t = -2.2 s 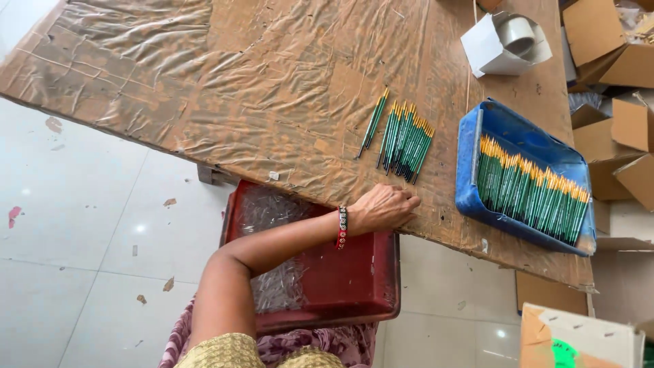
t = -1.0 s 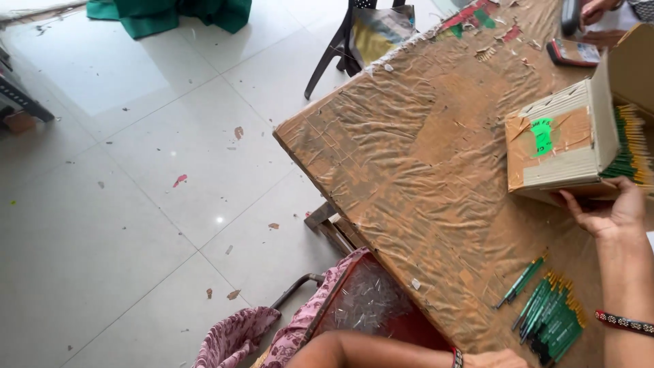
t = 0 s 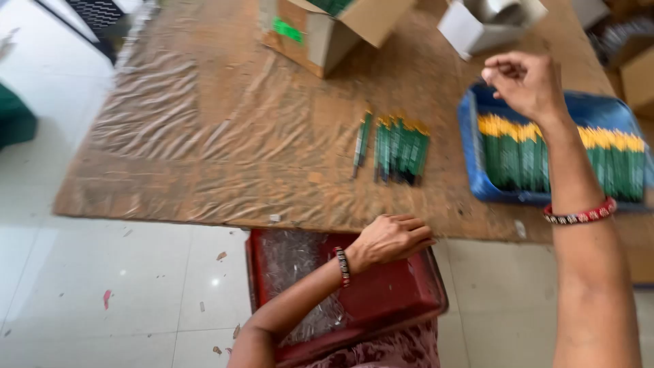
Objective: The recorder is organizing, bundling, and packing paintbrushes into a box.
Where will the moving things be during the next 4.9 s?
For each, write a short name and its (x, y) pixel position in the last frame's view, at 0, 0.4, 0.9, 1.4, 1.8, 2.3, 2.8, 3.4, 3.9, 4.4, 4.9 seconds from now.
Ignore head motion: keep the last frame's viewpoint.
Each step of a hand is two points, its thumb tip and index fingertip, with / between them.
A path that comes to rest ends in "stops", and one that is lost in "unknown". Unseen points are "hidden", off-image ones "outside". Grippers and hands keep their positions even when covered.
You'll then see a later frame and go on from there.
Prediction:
bundle of green paintbrushes: (598, 162) (598, 162) (598, 162) (594, 139) (603, 137) (573, 106) (498, 180) (462, 200) (390, 299) stops
left hand: (430, 248)/(421, 240) (412, 331)/(409, 312) (407, 346)/(406, 330) (409, 350)/(407, 333) (406, 353)/(403, 336) (400, 352)/(400, 334) (396, 355)/(397, 336) (395, 309)/(395, 302) (395, 307)/(388, 293) (393, 299)/(383, 307) (382, 299)/(372, 272)
right hand: (488, 70)/(489, 62) (551, 137)/(565, 131) (556, 158)/(626, 152) (554, 151)/(592, 146) (565, 154)/(587, 146) (532, 113)/(551, 99) (450, 170)/(475, 156) (414, 219)/(419, 218) (364, 343)/(366, 323) (362, 339)/(368, 324) (361, 334)/(368, 316)

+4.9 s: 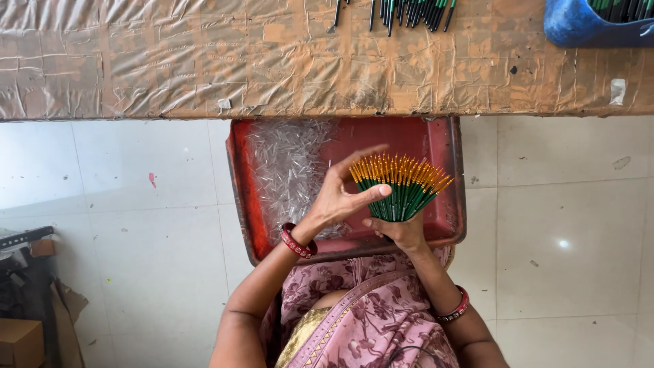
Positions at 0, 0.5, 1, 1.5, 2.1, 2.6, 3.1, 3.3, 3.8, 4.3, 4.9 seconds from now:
bundle of green paintbrushes: (399, 191) (390, 191) (378, 196) (377, 197) (386, 192) (403, 186) (408, 189) (411, 190) (418, 190) (412, 197) (412, 200)
green paintbrush: hidden hidden hidden hidden outside (364, 5) (348, 24) stops
left hand: (386, 192)/(380, 155) (394, 190)/(396, 131) (389, 182)/(389, 159) (390, 181)/(396, 166) outside unknown
right hand: (366, 218)/(377, 199) (355, 218)/(366, 209) (351, 219)/(362, 216) (353, 221)/(362, 220) (363, 216)/(371, 215) (372, 215)/(380, 204) (378, 214)/(386, 203) (378, 215)/(387, 205) (382, 209)/(394, 204) (378, 213)/(392, 212) (379, 217)/(391, 212)

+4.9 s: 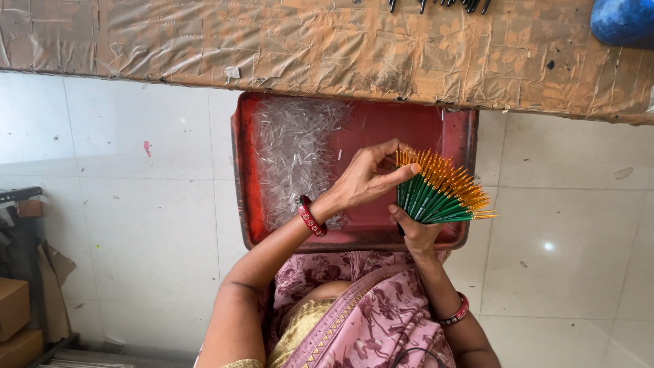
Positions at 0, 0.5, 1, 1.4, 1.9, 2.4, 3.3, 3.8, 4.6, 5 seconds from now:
bundle of green paintbrushes: (434, 193) (413, 194) (413, 186) (411, 185) (422, 188) (526, 208) (540, 193) (543, 193) (505, 194) (464, 193)
green paintbrush: hidden (406, 76) outside outside hidden hidden hidden hidden hidden hidden
left hand: (416, 168)/(409, 161) outside/(403, 4) outside outside (391, 159)/(376, 160) (405, 166)/(409, 159) (378, 212)/(375, 208) (431, 136)/(452, 133) (348, 144)/(354, 135) unknown
right hand: (394, 206)/(406, 202) (382, 210)/(389, 207) (382, 209)/(390, 207) (381, 207)/(390, 205) (384, 209)/(395, 199) (476, 197)/(489, 191) (497, 185)/(507, 183) (492, 186)/(505, 182) (454, 184)/(468, 180) (418, 188)/(430, 184)

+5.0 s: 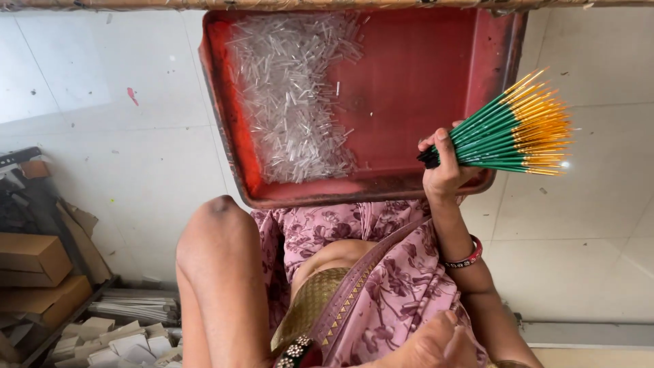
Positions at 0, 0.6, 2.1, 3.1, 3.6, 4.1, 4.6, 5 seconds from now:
bundle of green paintbrushes: (501, 133) (508, 131) (558, 151) (483, 158) (486, 139) (486, 162) (458, 150) (479, 141)
green paintbrush: hidden hidden (512, 93) (431, 126) (420, 118) (453, 105) stops
green paintbrush: hidden hidden hidden hidden hidden (419, 125) (407, 116) hidden
right hand: (442, 130)/(457, 124) (450, 126)/(467, 123) (489, 140)/(505, 130) (417, 158)/(429, 146) (433, 136)/(448, 133) (424, 158)/(440, 144) (419, 143)/(433, 137) (433, 145)/(443, 135)

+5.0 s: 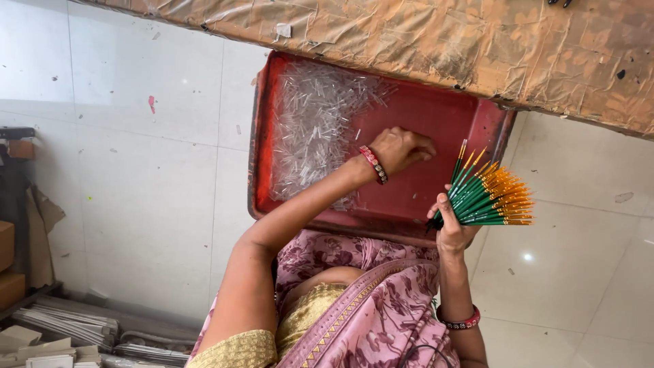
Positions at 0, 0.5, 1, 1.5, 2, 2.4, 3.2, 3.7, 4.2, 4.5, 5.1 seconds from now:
bundle of green paintbrushes: (484, 199) (510, 197) (506, 197) (517, 192) (509, 194) (494, 205) (501, 189) (487, 196) (497, 183) (496, 191) (482, 195)
green paintbrush: hidden (478, 167) (471, 165) (475, 165) (459, 171) (447, 178) hidden hidden hidden hidden hidden
green paintbrush: hidden hidden hidden hidden hidden hidden hidden (446, 177) (433, 167) hidden hidden
left hand: (427, 154)/(430, 148) (389, 73)/(391, 56) (393, 86)/(408, 64) (380, 105)/(374, 112) (431, 133)/(437, 120) (444, 124)/(455, 120) (438, 142)/(445, 134) (445, 126)/(459, 124) (431, 135)/(430, 116) (435, 143)/(442, 138) (445, 141)/(447, 138)
right hand: (445, 196)/(454, 189) (467, 184)/(481, 182) (459, 185)/(473, 181) (465, 185)/(475, 177) (456, 189)/(466, 181) (439, 198)/(452, 186) (453, 190)/(472, 178) (433, 200)/(448, 186) (457, 182)/(466, 189) (451, 189)/(462, 186) (442, 193)/(456, 189)

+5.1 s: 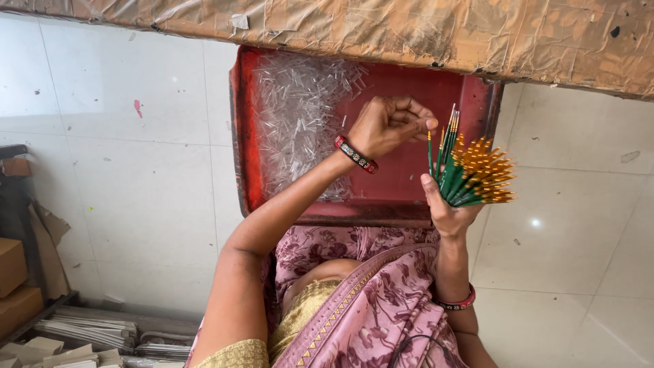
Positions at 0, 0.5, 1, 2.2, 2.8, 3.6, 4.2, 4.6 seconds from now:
bundle of green paintbrushes: (472, 176) (498, 168) (483, 174) (492, 162) (547, 189) (517, 180) (510, 175) (509, 176)
green paintbrush: (430, 158) (441, 146) hidden hidden hidden hidden hidden hidden
green paintbrush: hidden (457, 158) (435, 165) (414, 153) hidden hidden hidden hidden
left hand: (430, 122)/(432, 118) (421, 125)/(417, 115) (427, 115)/(441, 108) (411, 109)/(402, 108) (435, 159)/(441, 144) (388, 106)/(404, 91) (373, 77)/(392, 52) (377, 82)/(387, 71)
right hand: (431, 176)/(446, 171) (447, 169)/(466, 155) (428, 180)/(444, 163) (444, 154)/(453, 155) (513, 163)/(519, 156) (474, 160)/(489, 157) (463, 160)/(474, 158) (460, 163)/(471, 161)

